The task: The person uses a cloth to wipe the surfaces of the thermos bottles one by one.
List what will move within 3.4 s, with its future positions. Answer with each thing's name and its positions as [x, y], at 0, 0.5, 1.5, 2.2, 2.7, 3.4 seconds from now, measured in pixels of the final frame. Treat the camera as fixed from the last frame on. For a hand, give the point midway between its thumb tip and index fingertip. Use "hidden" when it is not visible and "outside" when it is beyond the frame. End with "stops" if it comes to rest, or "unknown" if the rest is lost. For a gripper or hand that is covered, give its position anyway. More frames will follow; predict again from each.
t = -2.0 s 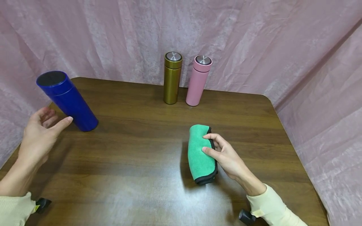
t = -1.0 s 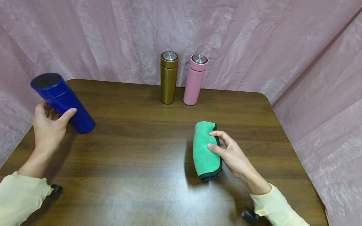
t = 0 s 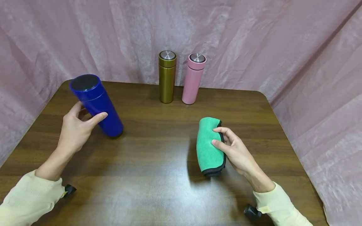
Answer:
blue thermos bottle: [100, 108] [130, 118] [164, 130] [165, 131] stops
green cloth with black trim: [210, 146] [211, 145] [212, 144] [210, 139] [186, 121] [191, 136]
left hand: [100, 107] [129, 114] [163, 128] stops
right hand: [211, 136] [211, 135] [213, 134] [212, 126] [185, 107] [185, 122]

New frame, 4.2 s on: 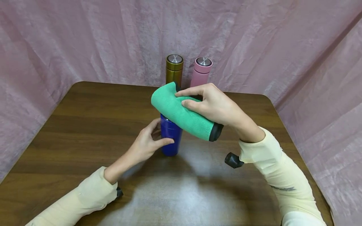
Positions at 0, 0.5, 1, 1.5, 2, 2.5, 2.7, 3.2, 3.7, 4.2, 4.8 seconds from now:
green cloth with black trim: [186, 113] [200, 114] [208, 129] [198, 128] [191, 118] [194, 108] [200, 108] [208, 120] [205, 134] [194, 126] [188, 105]
right hand: [178, 100] [193, 101] [197, 114] [186, 115] [178, 106] [183, 97] [190, 97] [198, 107] [193, 120] [181, 112] [176, 92]

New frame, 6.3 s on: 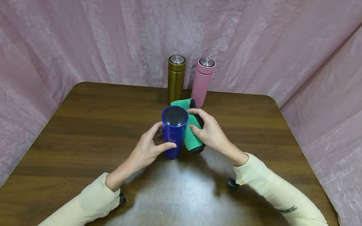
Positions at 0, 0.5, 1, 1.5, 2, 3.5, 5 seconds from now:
blue thermos bottle: [174, 134] [174, 135] [174, 134] [174, 135] [174, 135] [171, 130] [165, 124]
green cloth with black trim: [191, 126] [189, 148] [194, 130] [193, 113] [192, 123] [208, 123] [185, 146]
left hand: [171, 133] [171, 133] [171, 133] [171, 133] [171, 133] [169, 126] [163, 118]
right hand: [187, 119] [183, 136] [188, 122] [192, 114] [190, 122] [208, 115] [183, 138]

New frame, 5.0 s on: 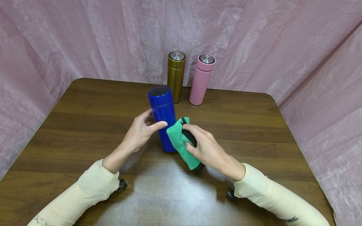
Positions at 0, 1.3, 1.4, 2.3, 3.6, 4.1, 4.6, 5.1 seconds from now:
blue thermos bottle: [165, 121] [168, 123] [169, 123] [165, 122] [165, 120] [153, 113] [143, 107] [145, 109]
green cloth with black trim: [184, 143] [199, 132] [199, 127] [183, 129] [196, 164] [199, 157] [191, 148] [187, 138]
left hand: [163, 115] [167, 119] [167, 119] [164, 118] [162, 114] [148, 106] [135, 101] [134, 101]
right hand: [183, 135] [194, 115] [195, 109] [183, 120] [186, 154] [198, 143] [196, 139] [192, 132]

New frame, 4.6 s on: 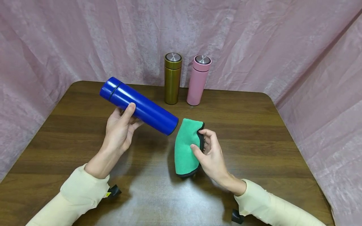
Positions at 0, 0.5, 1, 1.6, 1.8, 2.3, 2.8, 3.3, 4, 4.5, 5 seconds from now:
blue thermos bottle: [140, 107] [143, 110] [141, 107] [143, 105] [144, 105] [145, 108] [145, 109] [146, 109] [149, 110] [153, 111] [165, 103]
green cloth with black trim: [188, 148] [184, 137] [186, 129] [177, 149] [177, 148] [182, 137] [191, 125] [186, 137] [181, 145] [199, 130] [219, 131]
left hand: [133, 102] [131, 102] [129, 99] [132, 98] [133, 100] [134, 102] [135, 102] [132, 102] [135, 103] [144, 103] [158, 95]
right hand: [193, 138] [189, 132] [190, 122] [182, 140] [181, 142] [187, 132] [194, 118] [190, 130] [185, 141] [202, 123] [222, 123]

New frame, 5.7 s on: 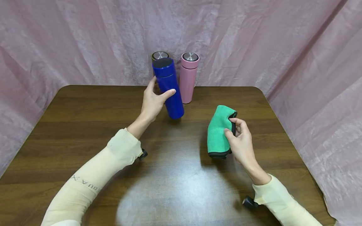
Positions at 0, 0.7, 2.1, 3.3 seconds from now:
green cloth with black trim: [221, 131] [225, 132] [213, 111] [205, 121]
left hand: [167, 82] [172, 83] [142, 99] unknown
right hand: [225, 124] [230, 125] [217, 104] [207, 113]

